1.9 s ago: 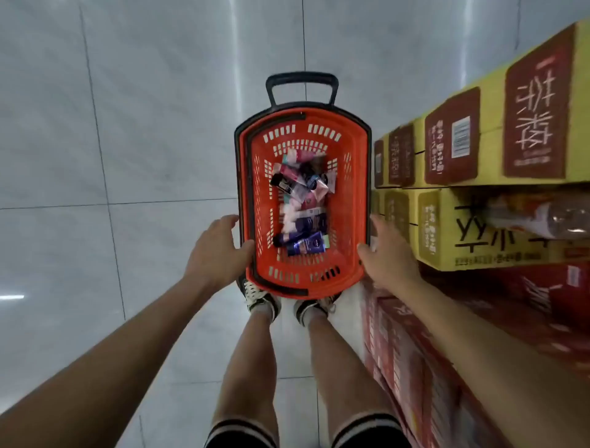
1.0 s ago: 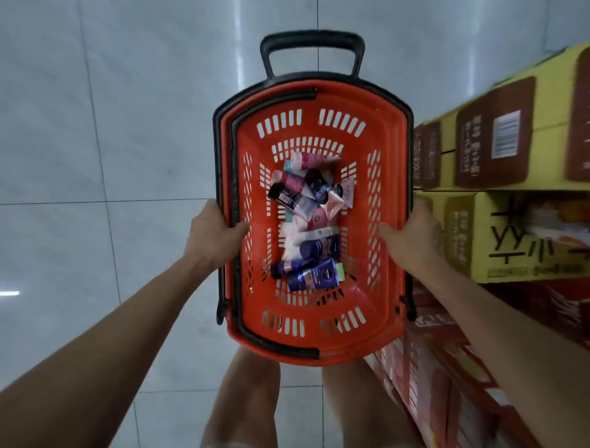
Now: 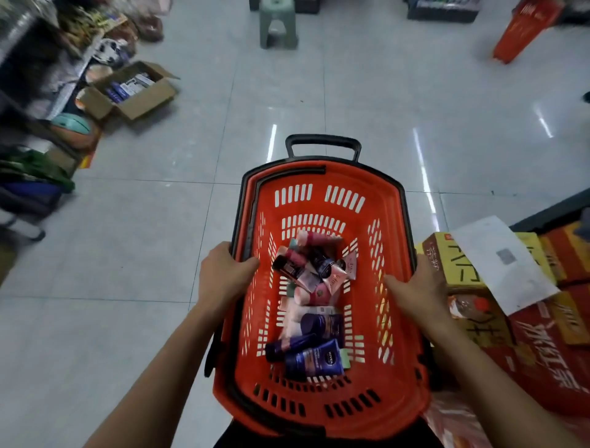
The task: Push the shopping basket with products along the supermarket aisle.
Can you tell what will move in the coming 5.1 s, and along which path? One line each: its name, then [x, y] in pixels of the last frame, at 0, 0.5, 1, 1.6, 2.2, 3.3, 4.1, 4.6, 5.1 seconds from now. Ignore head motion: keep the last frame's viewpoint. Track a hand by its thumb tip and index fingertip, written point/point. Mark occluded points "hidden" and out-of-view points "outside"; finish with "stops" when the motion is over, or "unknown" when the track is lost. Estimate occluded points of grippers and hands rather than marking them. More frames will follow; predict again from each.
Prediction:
red shopping basket: [321, 297] [308, 260] [346, 166] [369, 100] [349, 29] outside outside outside outside
left hand: [263, 252]/[244, 249] [254, 216]/[235, 215] [299, 125]/[283, 129] [332, 59]/[317, 65] outside outside outside outside outside
right hand: [383, 271]/[404, 262] [367, 236]/[391, 226] [392, 141]/[410, 137] [412, 79]/[422, 83] [385, 14]/[394, 18] outside outside outside outside

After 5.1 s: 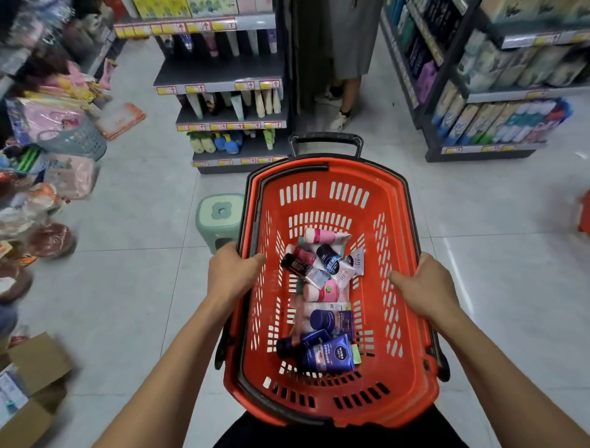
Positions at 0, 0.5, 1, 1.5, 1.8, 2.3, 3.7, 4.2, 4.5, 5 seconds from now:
red shopping basket: [330, 289] [355, 234] [336, 174] [308, 129] [303, 113] [301, 85] [230, 96] [232, 117] [233, 142] [233, 165]
left hand: [263, 249]/[250, 252] [300, 188]/[288, 192] [283, 131]/[276, 134] [254, 86]/[249, 89] [253, 70]/[247, 74] [258, 46]/[251, 51] [182, 81]/[181, 86] [201, 109]/[199, 114] [213, 136]/[211, 141] [220, 164]/[220, 166]
right hand: [387, 268]/[406, 265] [411, 198]/[426, 196] [380, 137]/[393, 136] [340, 87]/[354, 87] [332, 73]/[344, 72] [326, 39]/[333, 35] [221, 48]/[223, 43] [223, 80]/[225, 77] [230, 110]/[231, 107] [227, 138]/[231, 137]

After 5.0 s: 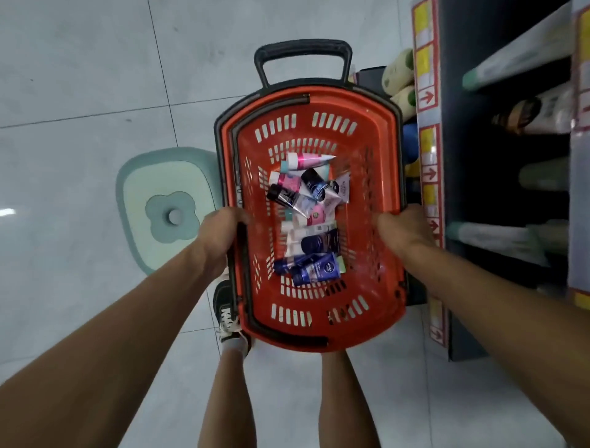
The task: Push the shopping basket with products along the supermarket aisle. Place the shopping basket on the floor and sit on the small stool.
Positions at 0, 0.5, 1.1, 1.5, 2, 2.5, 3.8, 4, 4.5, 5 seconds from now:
red shopping basket: [313, 217] [323, 200] [326, 202] [321, 205] stops
left hand: [253, 227]/[258, 220] [272, 218]/[272, 207] [258, 245]/[259, 219] [180, 299]/[171, 241] unknown
right hand: [373, 211]/[392, 210] [368, 207]/[393, 196] [369, 224]/[379, 221] [343, 301]/[350, 306] unknown

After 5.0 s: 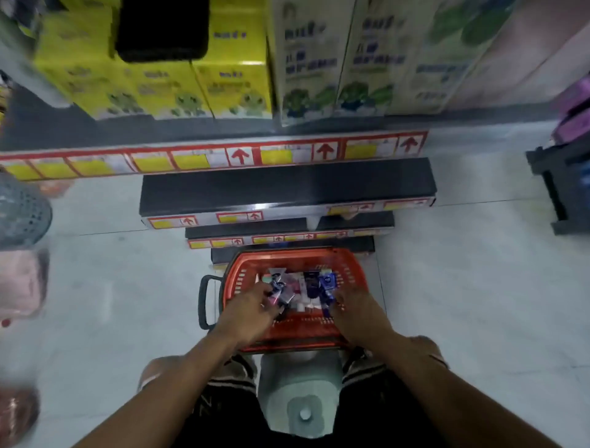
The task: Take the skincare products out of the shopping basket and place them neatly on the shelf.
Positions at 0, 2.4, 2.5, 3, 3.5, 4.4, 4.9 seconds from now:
silver and black Softto tube: hidden [285, 295] [284, 295] [279, 295] [280, 301] [264, 290] [248, 274]
blue Nivea Men tube: [312, 284] [309, 281] [309, 282] [305, 283] [306, 289] [313, 293] [290, 275]
left hand: [278, 307]/[275, 290] [290, 307]/[275, 295] [290, 307]/[274, 294] [287, 298]/[280, 299] [282, 300]/[284, 301] [267, 299]/[267, 285] [261, 287]/[248, 267]
right hand: [331, 302]/[333, 303] [302, 285]/[317, 275] [300, 282]/[322, 279] [305, 292]/[321, 281] [310, 302]/[315, 291] [306, 299]/[322, 287] [281, 287]/[297, 264]

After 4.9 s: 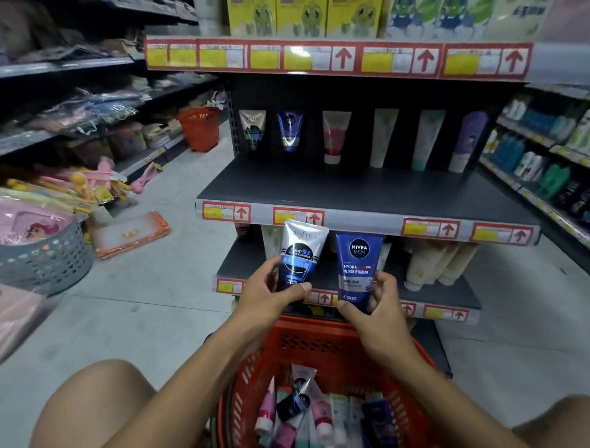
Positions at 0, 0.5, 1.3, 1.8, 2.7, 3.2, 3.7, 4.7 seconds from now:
silver and black Softto tube: [300, 256] [258, 177] [252, 161] [250, 142] [251, 140] [252, 139] [245, 140] [245, 140]
blue Nivea Men tube: [358, 268] [330, 189] [304, 168] [297, 148] [297, 144] [295, 143] [287, 142] [287, 142]
left hand: [312, 286]/[298, 260] [269, 204]/[251, 177] [259, 179]/[238, 168] [259, 164]/[239, 155] [252, 156]/[243, 164] [252, 159]/[241, 163] [250, 172]/[236, 159] [309, 306]/[300, 294]
right hand: [337, 304]/[363, 273] [302, 215]/[325, 188] [285, 188]/[303, 177] [278, 169]/[288, 164] [278, 163]/[295, 166] [277, 164]/[294, 163] [296, 182]/[305, 184] [348, 324]/[352, 303]

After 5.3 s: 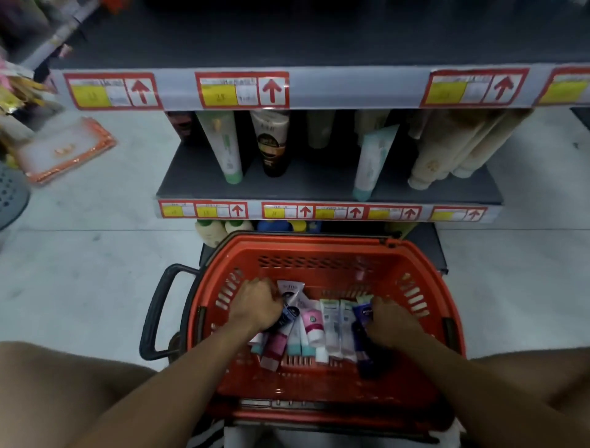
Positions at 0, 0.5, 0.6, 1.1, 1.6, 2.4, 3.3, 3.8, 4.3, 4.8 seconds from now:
silver and black Softto tube: [288, 312] [289, 307] [289, 308] [292, 310] [291, 298] [268, 284] [278, 251] [210, 161] outside outside
blue Nivea Men tube: [365, 319] [367, 317] [367, 316] [361, 316] [345, 303] [345, 282] [341, 267] [326, 202] outside outside
left hand: [280, 298]/[275, 300] [288, 321]/[281, 307] [289, 322]/[279, 305] [292, 325]/[279, 310] [297, 324]/[282, 312] [292, 309]/[269, 304] [303, 276]/[279, 264] [253, 196]/[212, 175] outside [144, 1]/outside
right hand: [367, 318]/[375, 310] [358, 353]/[371, 343] [368, 346]/[380, 328] [358, 340]/[382, 316] [342, 332]/[358, 312] [330, 322]/[360, 286] [320, 303]/[353, 265] [278, 255]/[327, 200] [200, 42]/outside [201, 22]/outside

